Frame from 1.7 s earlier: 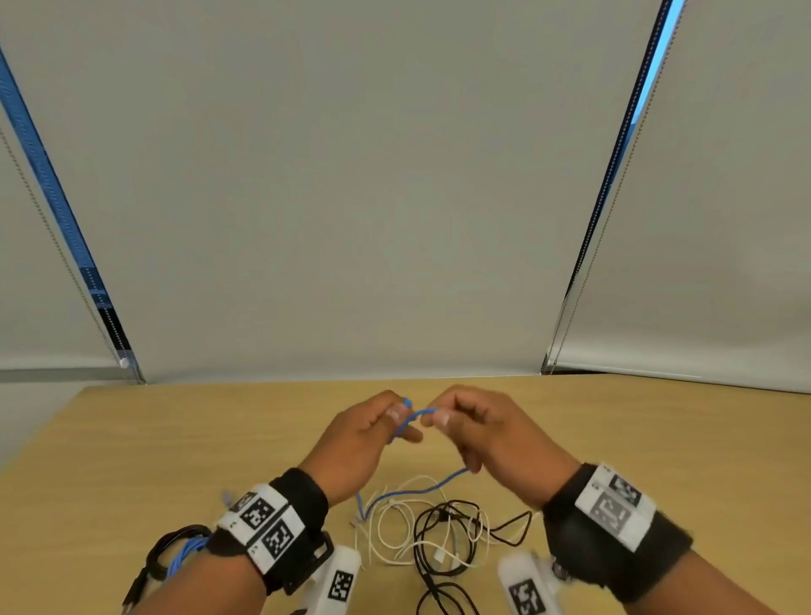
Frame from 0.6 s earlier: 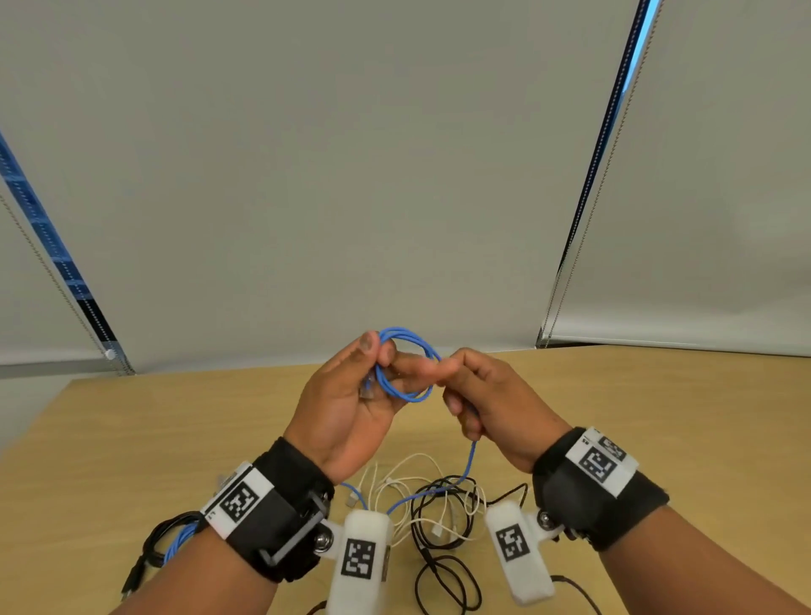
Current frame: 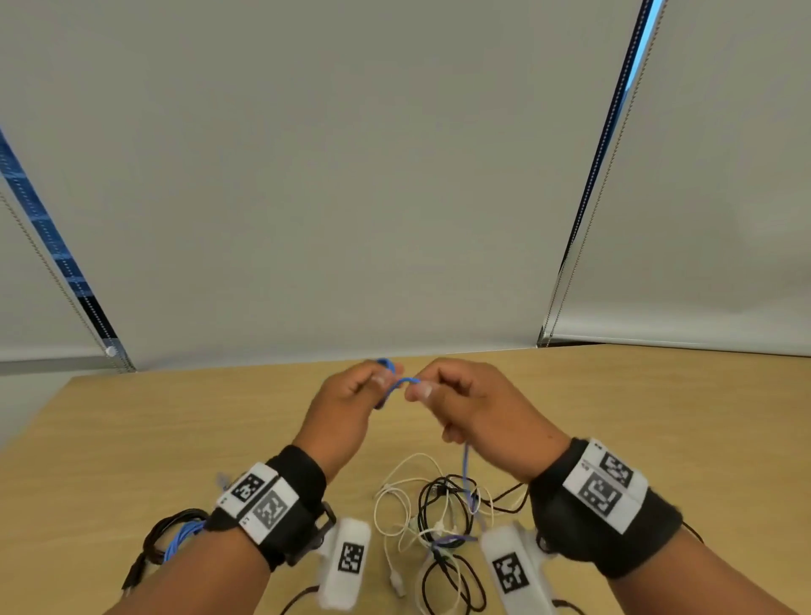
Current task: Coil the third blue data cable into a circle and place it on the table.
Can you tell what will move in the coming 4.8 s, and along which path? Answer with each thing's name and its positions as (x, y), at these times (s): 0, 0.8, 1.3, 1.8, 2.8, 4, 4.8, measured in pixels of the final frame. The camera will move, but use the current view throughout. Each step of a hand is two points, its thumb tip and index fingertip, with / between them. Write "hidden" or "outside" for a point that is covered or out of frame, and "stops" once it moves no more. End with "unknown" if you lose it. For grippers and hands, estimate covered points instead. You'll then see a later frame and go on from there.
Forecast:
blue data cable: (393, 378) (428, 381) (352, 334) (410, 383) (415, 394) (395, 405) (403, 389)
left hand: (382, 370)/(399, 390) (412, 370)/(418, 405) (322, 315)/(339, 336) (399, 361)/(419, 388) (396, 376)/(417, 370) (373, 391)/(386, 402) (376, 387)/(393, 398)
right hand: (417, 386)/(412, 403) (431, 336)/(432, 360) (424, 397)/(427, 414) (434, 350)/(428, 363) (438, 371)/(436, 381) (422, 411)/(422, 424) (429, 414)/(434, 403)

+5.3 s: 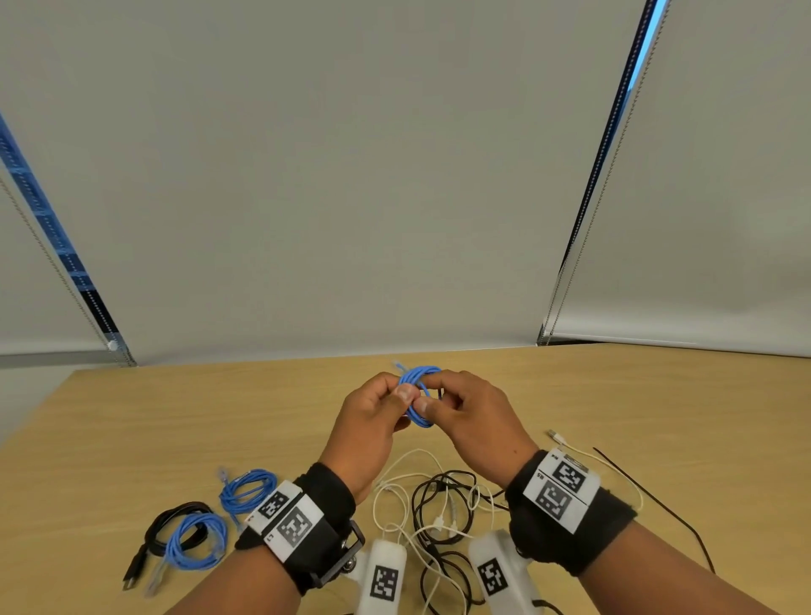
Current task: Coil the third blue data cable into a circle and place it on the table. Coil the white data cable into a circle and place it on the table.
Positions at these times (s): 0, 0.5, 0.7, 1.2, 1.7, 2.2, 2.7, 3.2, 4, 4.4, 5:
blue data cable: (421, 391) (389, 375) (395, 387) (421, 445) (412, 430) (393, 418) (387, 417) (369, 433) (198, 534) (206, 552) (202, 553)
long white data cable: (427, 469) (427, 469) (427, 469) (427, 469) (427, 469) (427, 469) (427, 469) (427, 469) (427, 469) (354, 506) (387, 430)
left hand: (405, 387)/(421, 400) (367, 361)/(382, 375) (384, 369)/(391, 389) (432, 417)/(433, 438) (422, 404)/(422, 424) (400, 391)/(403, 399) (393, 394)/(401, 384) (375, 404)/(384, 409) (251, 481)/(251, 492) (228, 492)/(220, 469) (395, 457)/(399, 448)
right hand: (416, 397)/(411, 389) (405, 418)/(401, 416) (407, 405)/(404, 402) (429, 381)/(436, 363) (434, 395)/(432, 406) (420, 392)/(414, 393) (413, 397)/(416, 410) (384, 421)/(394, 418) (283, 490)/(280, 490) (390, 482)/(377, 476) (411, 404)/(405, 415)

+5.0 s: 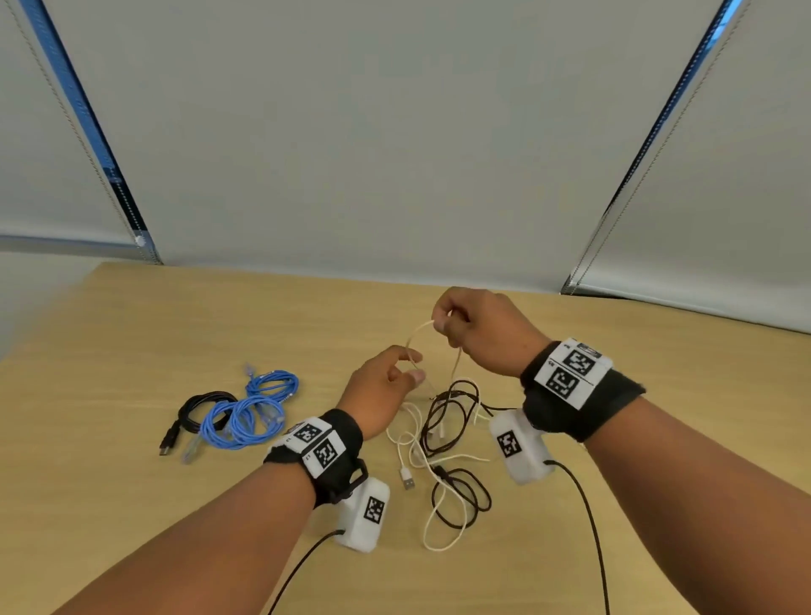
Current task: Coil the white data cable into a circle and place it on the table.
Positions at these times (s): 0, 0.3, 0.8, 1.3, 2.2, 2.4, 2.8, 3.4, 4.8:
long white data cable: (433, 327) (505, 235) (464, 287) (420, 299) (483, 269) (448, 241) (491, 288) (480, 242) (436, 219)
left hand: (419, 371)/(423, 363) (414, 322)/(418, 333) (425, 299)/(429, 320) (322, 205)/(345, 218) (447, 258)/(440, 289) (415, 209)/(427, 238) (472, 273)/(490, 305) (441, 232)/(445, 271) (395, 202)/(411, 226)
right hand: (444, 320)/(438, 329) (511, 231)/(506, 239) (471, 292)/(468, 256) (446, 341)/(430, 346) (497, 279)/(487, 286) (460, 324)/(438, 324) (499, 263)/(501, 290) (487, 233)/(492, 257) (472, 301)/(454, 309)

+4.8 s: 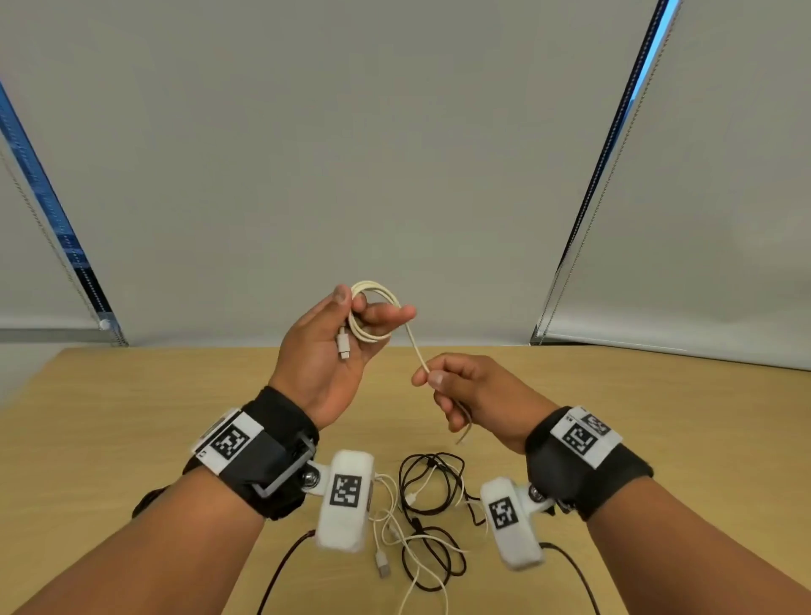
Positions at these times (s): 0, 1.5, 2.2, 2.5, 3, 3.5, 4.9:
long white data cable: (375, 312) (415, 389) (407, 373) (394, 377) (375, 380) (392, 389) (407, 394)
left hand: (346, 288)/(361, 310) (401, 370)/(402, 389) (390, 366)/(405, 374) (374, 366)/(390, 373) (355, 365)/(370, 375) (374, 376)/(389, 382) (394, 376)/(400, 386)
right hand: (430, 373)/(413, 382) (435, 371)/(423, 385) (405, 388)/(396, 389) (407, 375)/(411, 398) (417, 400)/(412, 413) (417, 399)/(419, 392) (383, 436)/(372, 440)

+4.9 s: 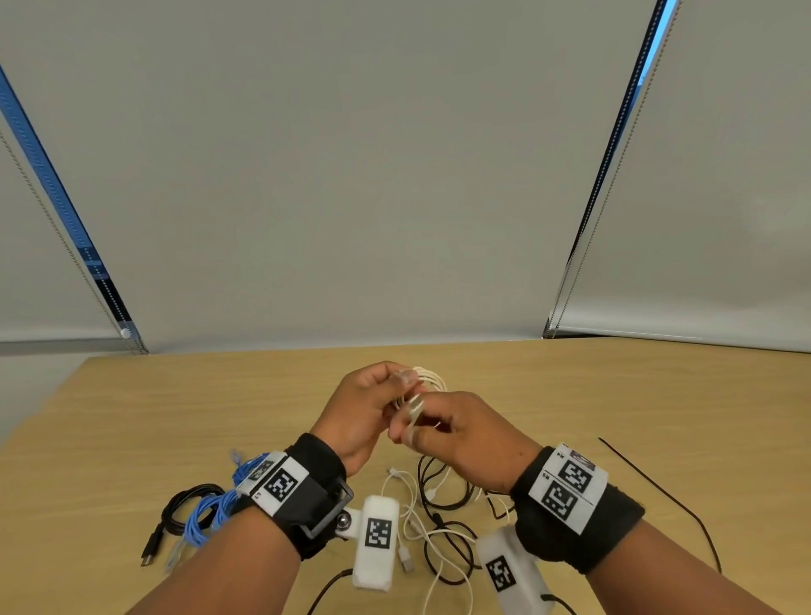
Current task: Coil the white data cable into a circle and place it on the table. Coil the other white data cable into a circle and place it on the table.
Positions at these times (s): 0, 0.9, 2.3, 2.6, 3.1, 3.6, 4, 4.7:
long white data cable: (424, 391) (432, 406) (424, 407) (420, 407) (378, 441) (257, 481) (247, 485) (247, 485)
short white data cable: (416, 527) (416, 527) (416, 527) (416, 527) (416, 527) (410, 530) (421, 485) (390, 401)
left hand: (411, 373)/(417, 382) (423, 391)/(434, 397) (415, 400)/(426, 399) (408, 400)/(419, 397) (366, 430)/(374, 423) (244, 466)/(243, 452) (348, 439)/(348, 417) (322, 339)/(341, 342)
right hand: (403, 432)/(392, 436) (440, 396)/(427, 406) (451, 377)/(444, 388) (439, 387)/(439, 392) (395, 420)/(400, 424) (412, 508)/(423, 519) (409, 447)/(410, 454) (436, 434)/(427, 447)

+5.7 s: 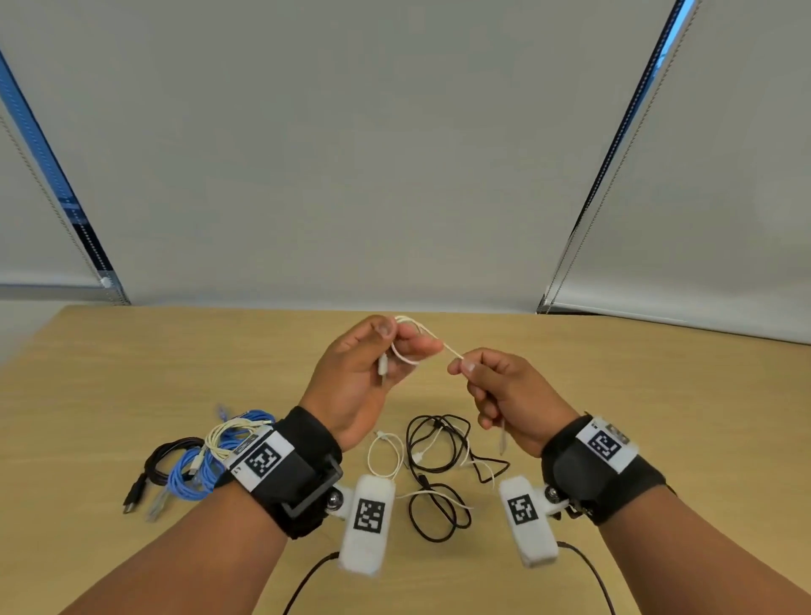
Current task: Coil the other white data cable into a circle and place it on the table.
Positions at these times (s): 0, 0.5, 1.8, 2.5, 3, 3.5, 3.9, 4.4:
short white data cable: (421, 337) (439, 388) (431, 408) (419, 408) (402, 398) (408, 407) (388, 411) (326, 423)
left hand: (395, 325)/(407, 336) (426, 383)/(444, 402) (424, 384)/(426, 387) (410, 403)/(417, 400) (391, 389)/(389, 391) (397, 404)/(393, 407) (384, 395)/(380, 400) (313, 407)/(320, 417)
right hand: (464, 364)/(449, 372) (444, 384)/(443, 402) (445, 390)/(434, 390) (428, 400)/(428, 409) (423, 411)/(428, 417) (427, 393)/(429, 383) (406, 406)/(401, 416) (374, 428)/(377, 443)

